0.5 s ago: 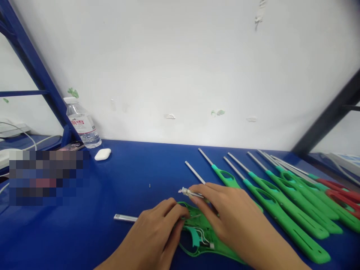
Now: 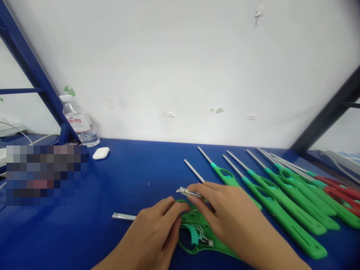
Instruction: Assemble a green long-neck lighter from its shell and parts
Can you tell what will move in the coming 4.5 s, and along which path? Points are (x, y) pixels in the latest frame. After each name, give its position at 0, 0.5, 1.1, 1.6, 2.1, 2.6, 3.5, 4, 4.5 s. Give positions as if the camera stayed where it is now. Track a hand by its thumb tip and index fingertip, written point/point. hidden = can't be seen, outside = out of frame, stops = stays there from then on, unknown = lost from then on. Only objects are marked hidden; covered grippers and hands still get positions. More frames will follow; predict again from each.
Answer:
left hand: (176, 217)/(193, 210) (177, 216)/(193, 213) (177, 215)/(192, 211) (175, 211)/(190, 205) (175, 210)/(190, 211) (174, 208)/(188, 203) (174, 208)/(189, 204) stops
right hand: (191, 194)/(185, 197) (190, 194)/(184, 197) (190, 195)/(184, 196) (190, 196)/(184, 197) (191, 195)/(184, 196) (190, 195)/(184, 196) (189, 197)/(183, 198) (188, 198)/(184, 200) (187, 199)/(187, 208)

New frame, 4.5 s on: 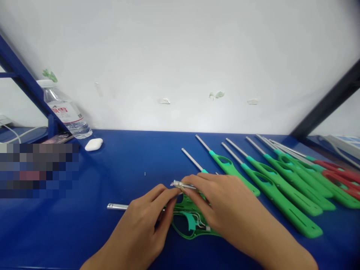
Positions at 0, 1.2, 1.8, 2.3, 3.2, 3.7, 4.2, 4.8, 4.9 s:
clear lighter fuel tank with white valve: (187, 186) (186, 187) (187, 187) (187, 188) (185, 193) (185, 189) (190, 186) (193, 182) (193, 182)
left hand: (172, 199)/(187, 193) (172, 198)/(188, 196) (173, 200)/(188, 198) (173, 200)/(187, 200) (174, 201)/(187, 200) (173, 199)/(186, 197) (170, 197)/(184, 194) (169, 197)/(184, 191) (169, 197)/(183, 191)
right hand: (184, 187)/(184, 196) (184, 189)/(180, 192) (183, 189)/(182, 198) (184, 189)/(186, 201) (189, 191)/(185, 194) (195, 184)/(187, 190) (193, 173)/(199, 189) (197, 168)/(203, 184) (196, 169)/(202, 183)

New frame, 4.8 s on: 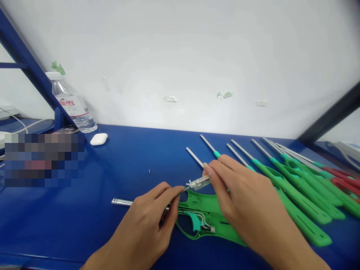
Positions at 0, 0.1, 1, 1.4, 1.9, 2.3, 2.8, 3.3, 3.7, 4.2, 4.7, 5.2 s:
clear lighter fuel tank with white valve: (200, 182) (200, 182) (202, 182) (204, 181) (202, 182) (197, 186) (198, 184) (200, 182) (199, 184) (198, 186) (196, 187) (195, 188)
right hand: (206, 168)/(210, 184) (205, 169)/(209, 183) (205, 169)/(210, 183) (209, 169)/(210, 178) (206, 170)/(210, 181) (200, 173)/(204, 185) (203, 171)/(204, 181) (205, 168)/(207, 180) (202, 171)/(204, 181) (201, 172)/(201, 181) (199, 174)/(200, 182) (198, 175)/(201, 184)

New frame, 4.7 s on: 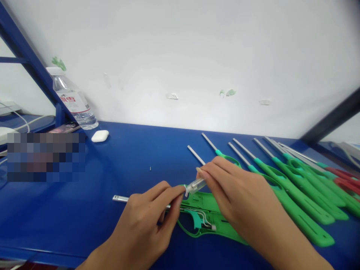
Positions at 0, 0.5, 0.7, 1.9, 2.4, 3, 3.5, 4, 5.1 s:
clear lighter fuel tank with white valve: (197, 185) (196, 186) (196, 186) (196, 189) (201, 206) (203, 199) (205, 198) (205, 195) (203, 194)
right hand: (200, 172)/(202, 180) (200, 173)/(202, 182) (200, 175)/(200, 181) (198, 175)/(202, 190) (193, 180)/(199, 192) (192, 195)/(192, 202) (203, 199)/(205, 200) (196, 199)/(198, 196) (195, 196)/(195, 196)

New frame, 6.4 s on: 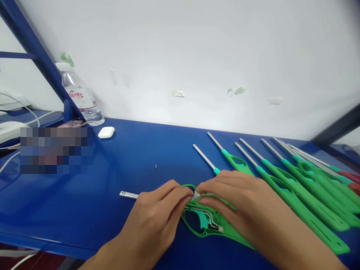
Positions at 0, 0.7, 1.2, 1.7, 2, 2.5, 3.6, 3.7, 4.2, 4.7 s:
right hand: (201, 193)/(197, 201) (203, 188)/(198, 195) (202, 192)/(198, 200) (204, 192)/(198, 201) (204, 194)/(200, 203) (204, 191)/(199, 200) (203, 200)/(199, 207) (203, 199)/(199, 205) (202, 199)/(196, 203) (200, 195)/(196, 197)

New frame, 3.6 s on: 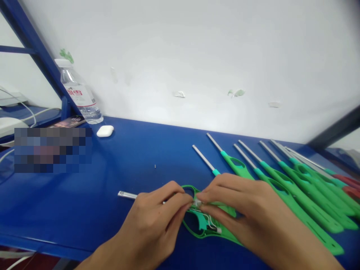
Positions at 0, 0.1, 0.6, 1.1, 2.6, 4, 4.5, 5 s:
clear lighter fuel tank with white valve: (208, 202) (209, 201) (209, 200) (208, 194) (208, 196) (208, 197) (221, 204) (229, 208)
left hand: (185, 199)/(196, 205) (185, 198)/(198, 202) (187, 198)/(197, 200) (185, 194)/(195, 195) (184, 194)/(195, 196) (184, 193)/(194, 198) (190, 211)/(201, 206) (190, 208)/(196, 216)
right hand: (202, 201)/(198, 208) (203, 200)/(198, 206) (201, 200)/(195, 204) (200, 196)/(195, 198) (198, 199)/(195, 202) (197, 199)/(195, 201) (210, 204)/(208, 207) (222, 206)/(219, 218)

